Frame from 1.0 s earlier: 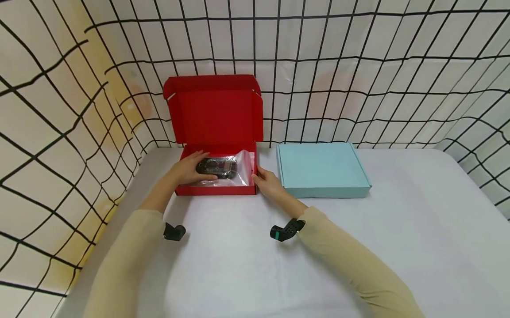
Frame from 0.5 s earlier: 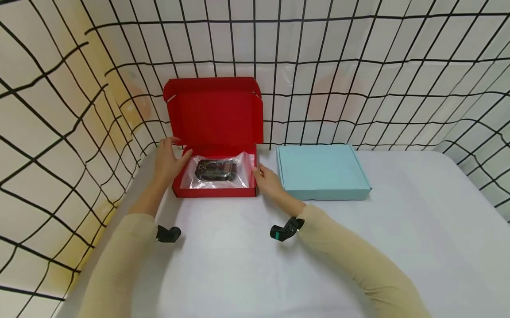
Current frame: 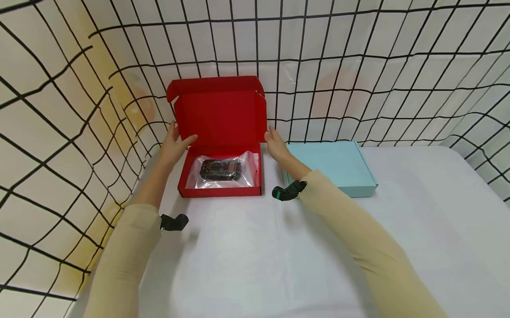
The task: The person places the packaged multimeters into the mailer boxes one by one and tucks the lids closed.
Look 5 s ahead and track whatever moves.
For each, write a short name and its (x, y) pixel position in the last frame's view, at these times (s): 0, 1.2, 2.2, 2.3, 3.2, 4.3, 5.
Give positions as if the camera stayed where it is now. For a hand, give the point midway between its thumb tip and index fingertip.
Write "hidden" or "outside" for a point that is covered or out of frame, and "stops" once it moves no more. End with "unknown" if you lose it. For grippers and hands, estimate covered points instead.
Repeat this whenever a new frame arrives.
red mailer box: (221, 150) (219, 160) (219, 170) (219, 170) (221, 174) stops
left hand: (188, 127) (170, 132) (174, 160) (174, 164) (182, 178) (187, 185) (185, 185)
right hand: (271, 129) (268, 141) (260, 161) (260, 164) (262, 176) (263, 192) (262, 195)

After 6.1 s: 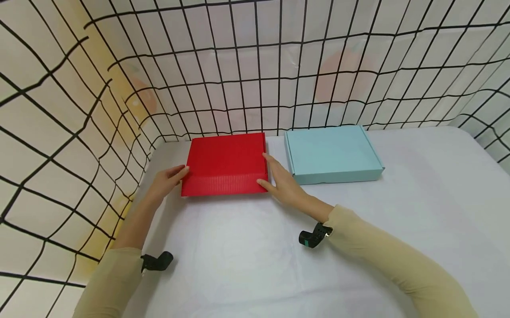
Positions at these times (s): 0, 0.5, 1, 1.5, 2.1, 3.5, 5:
left hand: (192, 168) (193, 166) (193, 165) (193, 162) (194, 168) (191, 168) (198, 176)

